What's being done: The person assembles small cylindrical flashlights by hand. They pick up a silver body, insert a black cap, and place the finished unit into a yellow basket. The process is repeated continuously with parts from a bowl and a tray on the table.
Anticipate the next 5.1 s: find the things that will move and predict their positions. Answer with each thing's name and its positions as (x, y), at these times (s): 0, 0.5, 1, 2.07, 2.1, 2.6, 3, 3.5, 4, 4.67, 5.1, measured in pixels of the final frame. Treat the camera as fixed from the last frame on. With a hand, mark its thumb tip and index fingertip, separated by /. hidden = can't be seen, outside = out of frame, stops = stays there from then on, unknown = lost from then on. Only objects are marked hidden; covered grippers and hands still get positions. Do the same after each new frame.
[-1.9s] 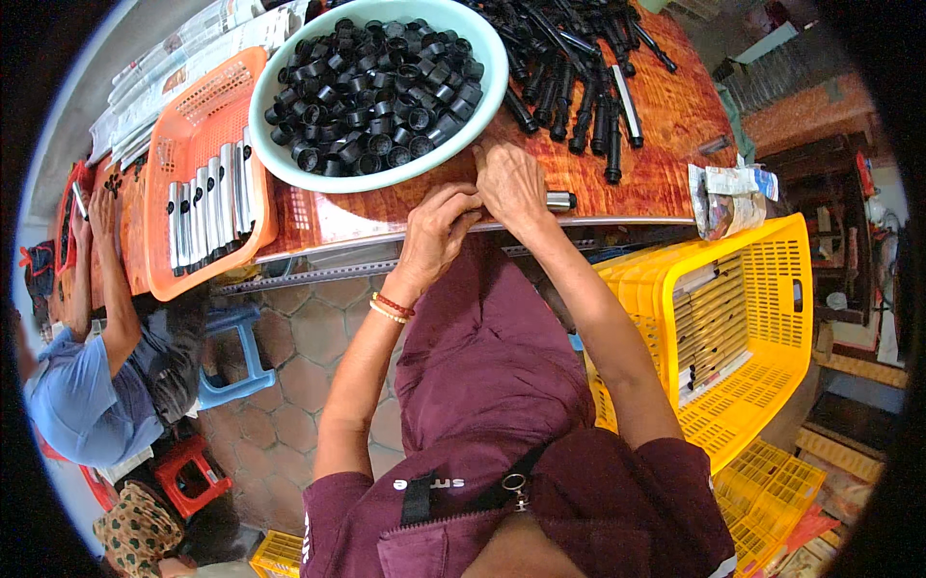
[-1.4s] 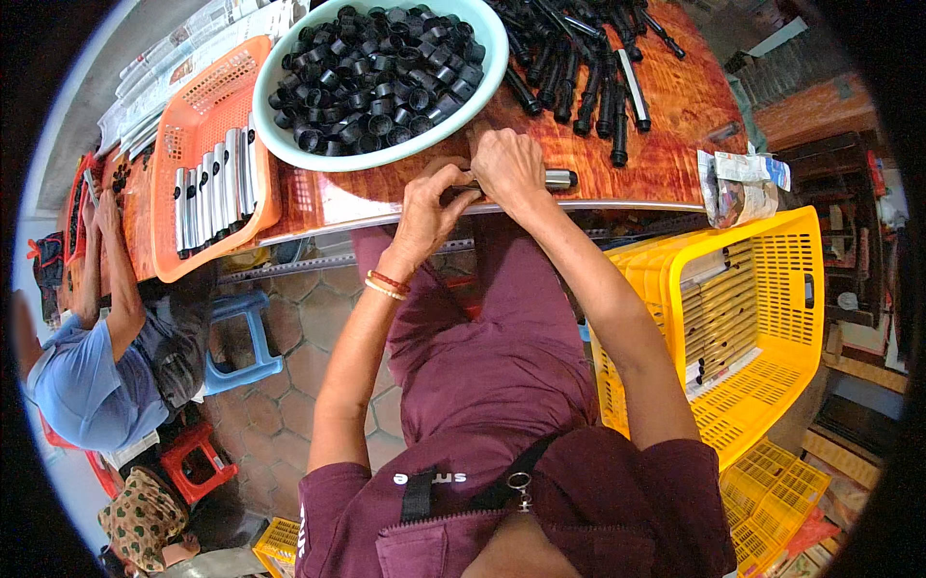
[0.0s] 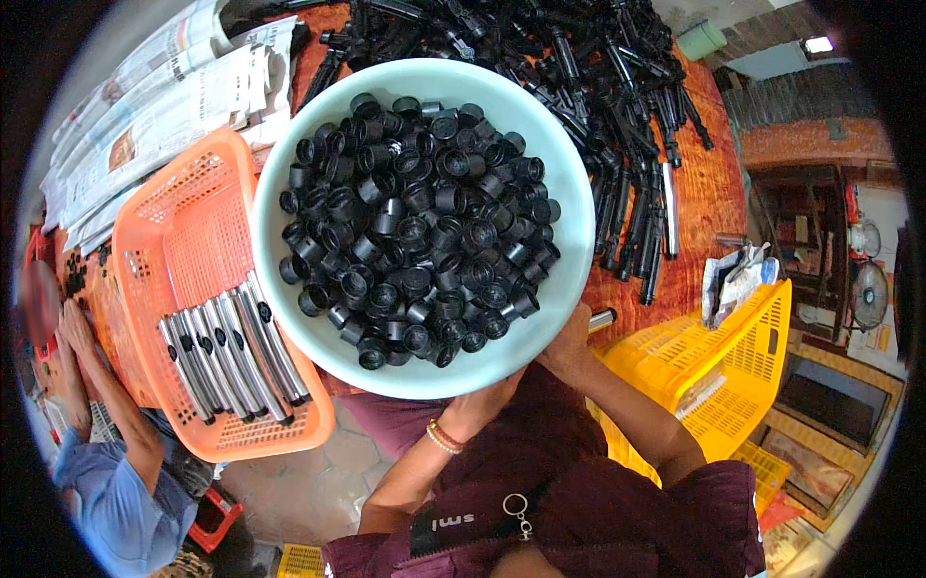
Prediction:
silver flashlight body: (576, 331) (558, 333) (555, 344) (591, 329) (591, 329) (598, 328) (601, 325) (599, 327) (590, 327) (601, 326) (593, 318)
left hand: (526, 359)/(524, 332) (510, 361)/(501, 342) (507, 374)/(504, 352) (547, 347)/(543, 340) (544, 347)/(541, 340) (554, 338)/(552, 329) (562, 342)/(557, 323) (549, 343)/(551, 324) (542, 347)/(541, 333) (562, 337)/(553, 320) (553, 319)/(548, 329)
right hand: (517, 322)/(528, 308) (502, 323)/(513, 317) (501, 334)/(513, 321) (550, 288)/(562, 300) (549, 288)/(560, 301) (557, 282)/(567, 295) (560, 282)/(569, 298) (561, 279)/(564, 293) (549, 286)/(556, 296) (563, 276)/(563, 292) (630, 244)/(612, 247)

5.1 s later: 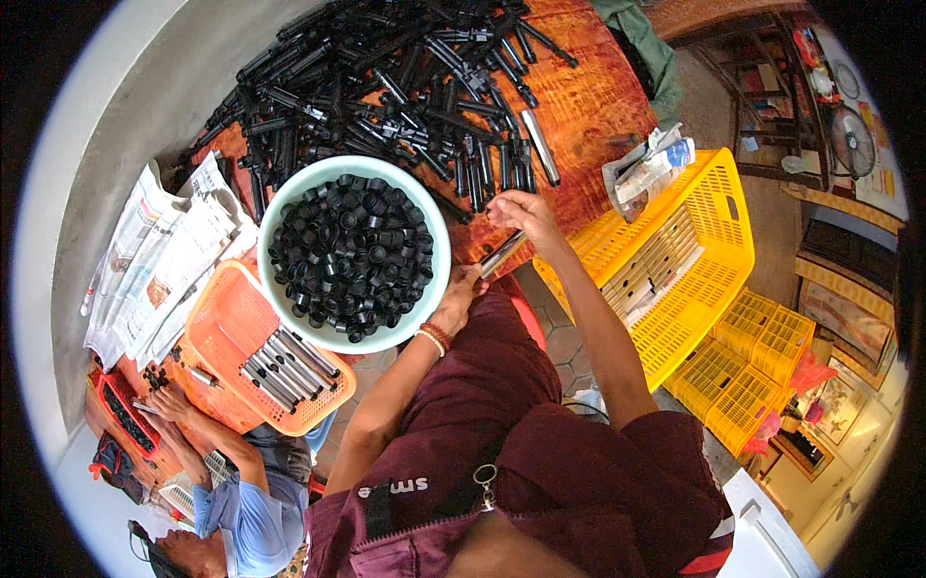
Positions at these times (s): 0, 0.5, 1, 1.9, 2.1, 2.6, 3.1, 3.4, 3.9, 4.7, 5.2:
silver flashlight body: (501, 256) (492, 258) (499, 290) (492, 295) (493, 282) (492, 284) (490, 281) (489, 279) (490, 279) (490, 270) (508, 284)
left hand: (477, 263)/(480, 269) (462, 264)/(474, 273) (476, 283)/(482, 293) (491, 294)/(485, 290) (479, 293)/(464, 275) (477, 300)/(467, 283) (476, 291)/(463, 277) (477, 286)/(462, 275) (477, 285)/(459, 276) (472, 280)/(455, 266) (478, 292)/(471, 266)
right hand: (501, 199)/(490, 205) (522, 252)/(511, 234) (527, 282)/(520, 272) (503, 308)/(507, 283) (514, 291)/(511, 269) (510, 293)/(507, 269) (510, 289)/(508, 267) (510, 289)/(508, 268) (509, 290)/(508, 268) (489, 279)/(492, 256) (507, 270)/(490, 273)

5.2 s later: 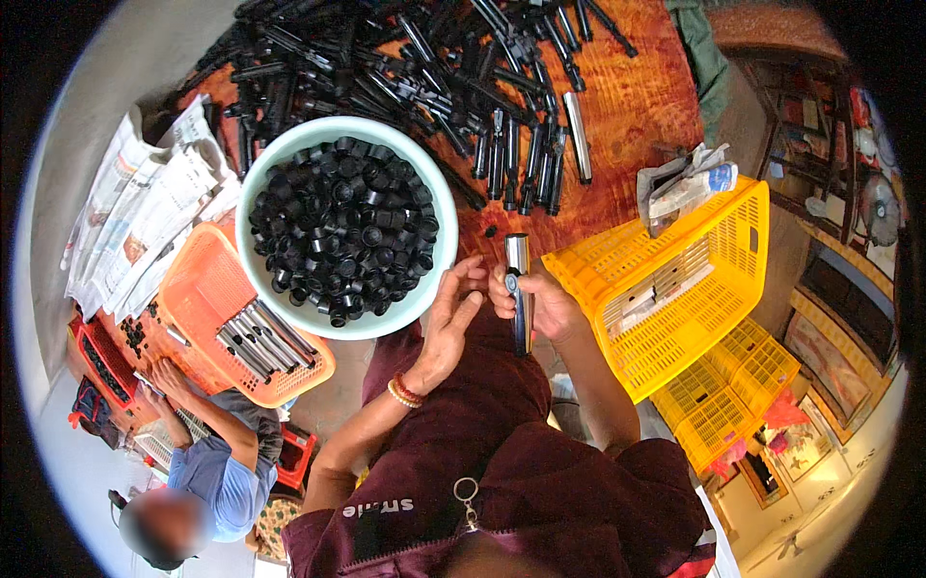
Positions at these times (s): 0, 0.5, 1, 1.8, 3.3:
silver flashlight body: (518, 293) (442, 350) (407, 425) (419, 407) (409, 384)
small black oval button cap: (511, 283) (418, 344) (365, 427) (377, 401) (318, 367)
left hand: (482, 295)/(479, 262) (421, 361)/(402, 343) (373, 433)/(344, 422) (385, 415)/(359, 398) (301, 373)/(324, 360)
right hand: (520, 278)/(499, 275) (429, 335)/(413, 323) (405, 400)/(345, 391) (416, 380)/(359, 350) (397, 356)/(355, 323)

